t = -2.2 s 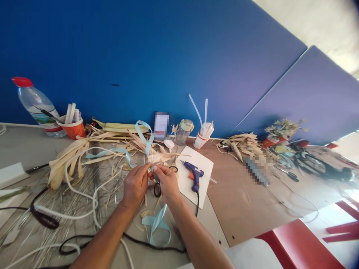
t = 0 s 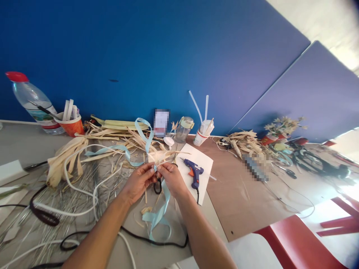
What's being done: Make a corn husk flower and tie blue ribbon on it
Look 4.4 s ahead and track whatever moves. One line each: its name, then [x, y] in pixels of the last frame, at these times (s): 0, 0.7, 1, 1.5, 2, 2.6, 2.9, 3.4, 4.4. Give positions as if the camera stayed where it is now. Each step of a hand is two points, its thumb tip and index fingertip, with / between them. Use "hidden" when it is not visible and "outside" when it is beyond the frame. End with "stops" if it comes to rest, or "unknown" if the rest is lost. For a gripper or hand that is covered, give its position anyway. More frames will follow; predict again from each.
corn husk flower on a stick: [154, 163] [151, 163] [149, 164] [150, 164] [148, 164] [148, 161] [147, 161] stops
blue hot glue gun: [194, 170] [194, 170] [194, 170] [194, 170] [194, 170] [195, 170] [198, 170] [209, 170] [169, 172]
left hand: [157, 170]/[158, 166] [155, 169]/[154, 168] [152, 168]/[151, 165] [152, 168]/[151, 166] [151, 169]/[150, 165] [150, 168]/[147, 164] [150, 167]/[146, 163] [148, 166]/[144, 163] [146, 163]/[140, 159]
right hand: [158, 167]/[159, 175] [156, 168]/[154, 171] [155, 170]/[153, 173] [158, 169]/[158, 173] [176, 163]/[175, 162] [191, 173]/[197, 178] [195, 173]/[199, 177] [212, 177]/[199, 174] [163, 181]/[166, 179]

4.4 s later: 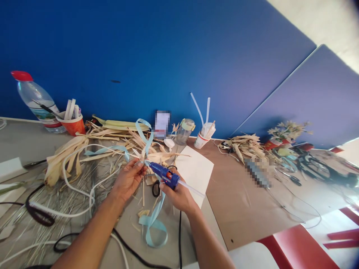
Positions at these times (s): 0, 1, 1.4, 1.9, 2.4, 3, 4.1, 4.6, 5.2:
right hand: [162, 184]/[164, 181] [157, 186]/[160, 188] [158, 185]/[161, 186] stops

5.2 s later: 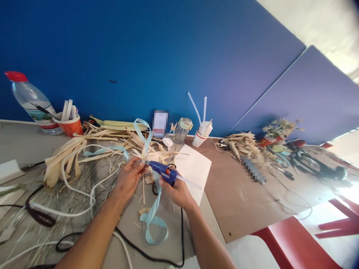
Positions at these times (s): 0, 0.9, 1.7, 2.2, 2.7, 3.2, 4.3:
blue hot glue gun: [165, 172] [175, 167] [192, 173] [192, 177] stops
left hand: [146, 162]/[140, 159] [145, 163]/[140, 159] [144, 164]/[141, 160] [145, 164]/[142, 160] [147, 164]/[144, 162] [148, 166]/[144, 163] [147, 169]/[145, 165]
right hand: [162, 180]/[163, 177] [170, 173]/[169, 173] [195, 170]/[192, 183] [168, 164]/[163, 164] [152, 164]/[149, 164] [151, 169]/[144, 166] [150, 170]/[146, 169]

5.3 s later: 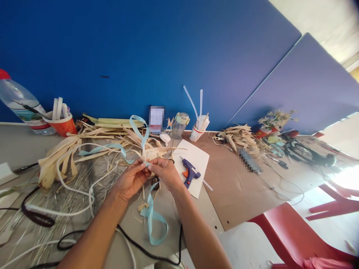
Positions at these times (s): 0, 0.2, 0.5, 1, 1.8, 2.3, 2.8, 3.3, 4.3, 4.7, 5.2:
light blue ribbon: [151, 209] [151, 209] [152, 210] [157, 211] [157, 209] [152, 204] [153, 202] stops
blue hot glue gun: [190, 170] [190, 170] [190, 170] [190, 170] [190, 170] [190, 170] [191, 171] [202, 167] [172, 166] stops
left hand: [147, 165]/[144, 161] [148, 165]/[145, 161] [149, 166]/[149, 161] [151, 167]/[148, 163] [144, 163]/[140, 159] stops
right hand: [149, 166]/[148, 166] [150, 167]/[151, 166] [151, 165]/[152, 169] [152, 165]/[150, 166] [155, 161]/[155, 165] [189, 168]/[185, 167] [187, 174]/[192, 181] [201, 175]/[200, 176] [168, 171]/[162, 174] [163, 173]/[157, 174] [162, 173]/[159, 175]

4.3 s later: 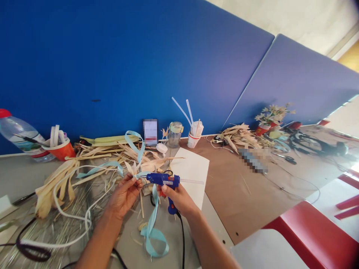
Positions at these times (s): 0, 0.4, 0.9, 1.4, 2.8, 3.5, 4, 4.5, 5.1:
blue hot glue gun: [165, 181] [162, 183] [163, 182] [163, 183] [157, 187] [159, 187] [159, 186] [159, 186] [173, 178]
right hand: [162, 186]/[158, 189] [157, 189]/[153, 190] [157, 189]/[155, 190] [157, 189]/[155, 192] [151, 194]/[152, 192] [152, 193]/[152, 193] [153, 193]/[154, 194] [154, 192]/[156, 196] [172, 178]/[167, 186]

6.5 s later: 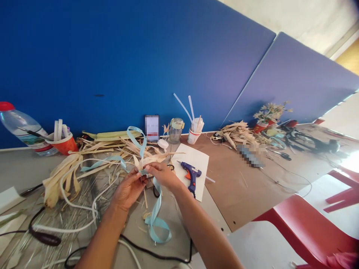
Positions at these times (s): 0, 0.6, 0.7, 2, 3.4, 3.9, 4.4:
light blue ribbon: [156, 207] [161, 212] [162, 212] [158, 220] [150, 222] [150, 221] [152, 220]
left hand: [142, 173]/[139, 170] [142, 175]/[141, 171] [142, 175]/[141, 171] [145, 174]/[142, 170] [145, 177]/[146, 176] [146, 175]/[147, 175] [147, 174]/[148, 173]
right hand: [146, 167]/[145, 173] [149, 166]/[149, 174] [147, 168]/[149, 174] [145, 180]/[143, 179] [146, 181]/[149, 180] [147, 176]/[153, 179] [146, 177]/[151, 180]

